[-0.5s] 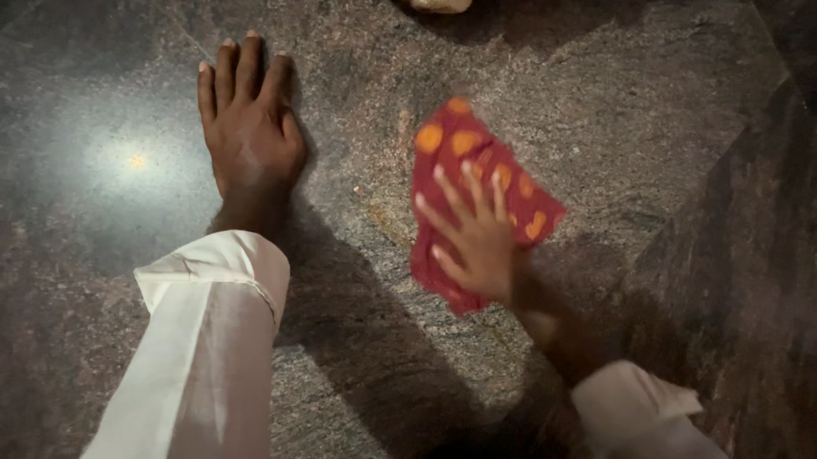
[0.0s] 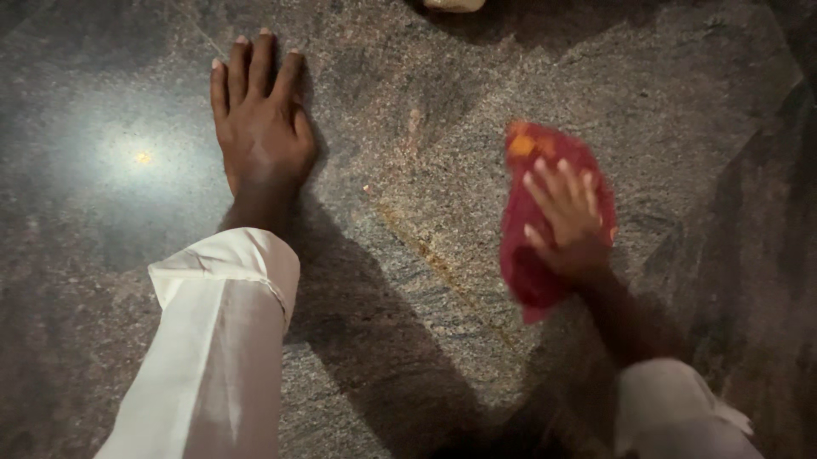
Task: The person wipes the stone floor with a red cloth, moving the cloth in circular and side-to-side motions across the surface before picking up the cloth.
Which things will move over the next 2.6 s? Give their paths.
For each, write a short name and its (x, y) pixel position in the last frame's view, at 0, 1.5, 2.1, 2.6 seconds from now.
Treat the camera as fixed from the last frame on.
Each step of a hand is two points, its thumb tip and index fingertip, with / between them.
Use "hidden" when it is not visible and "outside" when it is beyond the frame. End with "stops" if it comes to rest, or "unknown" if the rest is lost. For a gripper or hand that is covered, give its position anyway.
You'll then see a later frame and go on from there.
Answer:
red cloth with orange spots: (555, 217) (430, 182) (543, 107) (418, 180)
right hand: (529, 224)/(531, 178) (401, 222)/(388, 165) (520, 96)/(540, 44) (387, 228)/(369, 170)

